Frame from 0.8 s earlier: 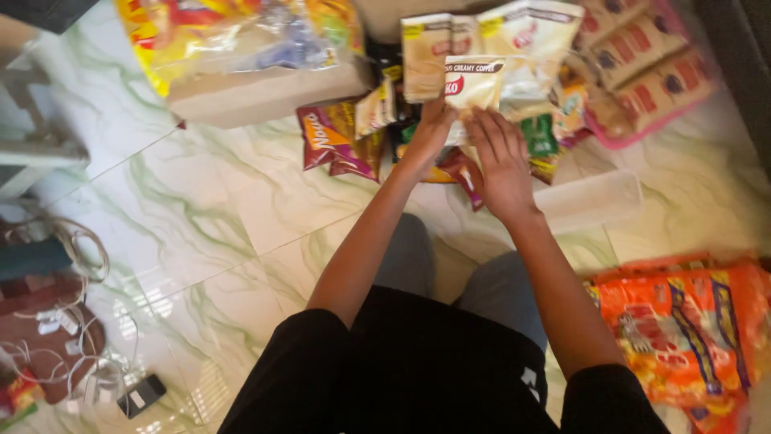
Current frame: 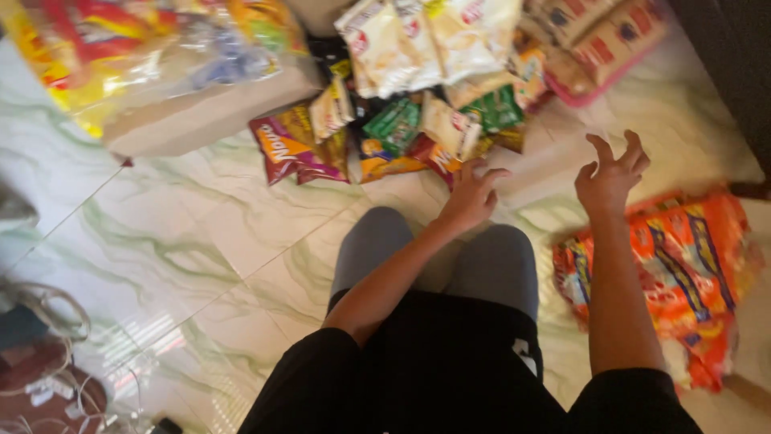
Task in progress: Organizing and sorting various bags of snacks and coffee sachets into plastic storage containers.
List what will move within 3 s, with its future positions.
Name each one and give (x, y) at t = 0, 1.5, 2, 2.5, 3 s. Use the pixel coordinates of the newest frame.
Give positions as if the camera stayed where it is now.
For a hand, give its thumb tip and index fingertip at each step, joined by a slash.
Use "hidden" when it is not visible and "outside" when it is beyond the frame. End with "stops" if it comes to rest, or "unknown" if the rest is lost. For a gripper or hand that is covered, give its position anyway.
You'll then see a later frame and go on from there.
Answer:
white rectangular plastic tray: (549, 166) (401, 9) outside outside hidden
left hand: (491, 194)/(504, 170) outside outside unknown
right hand: (595, 166)/(593, 133) outside outside unknown

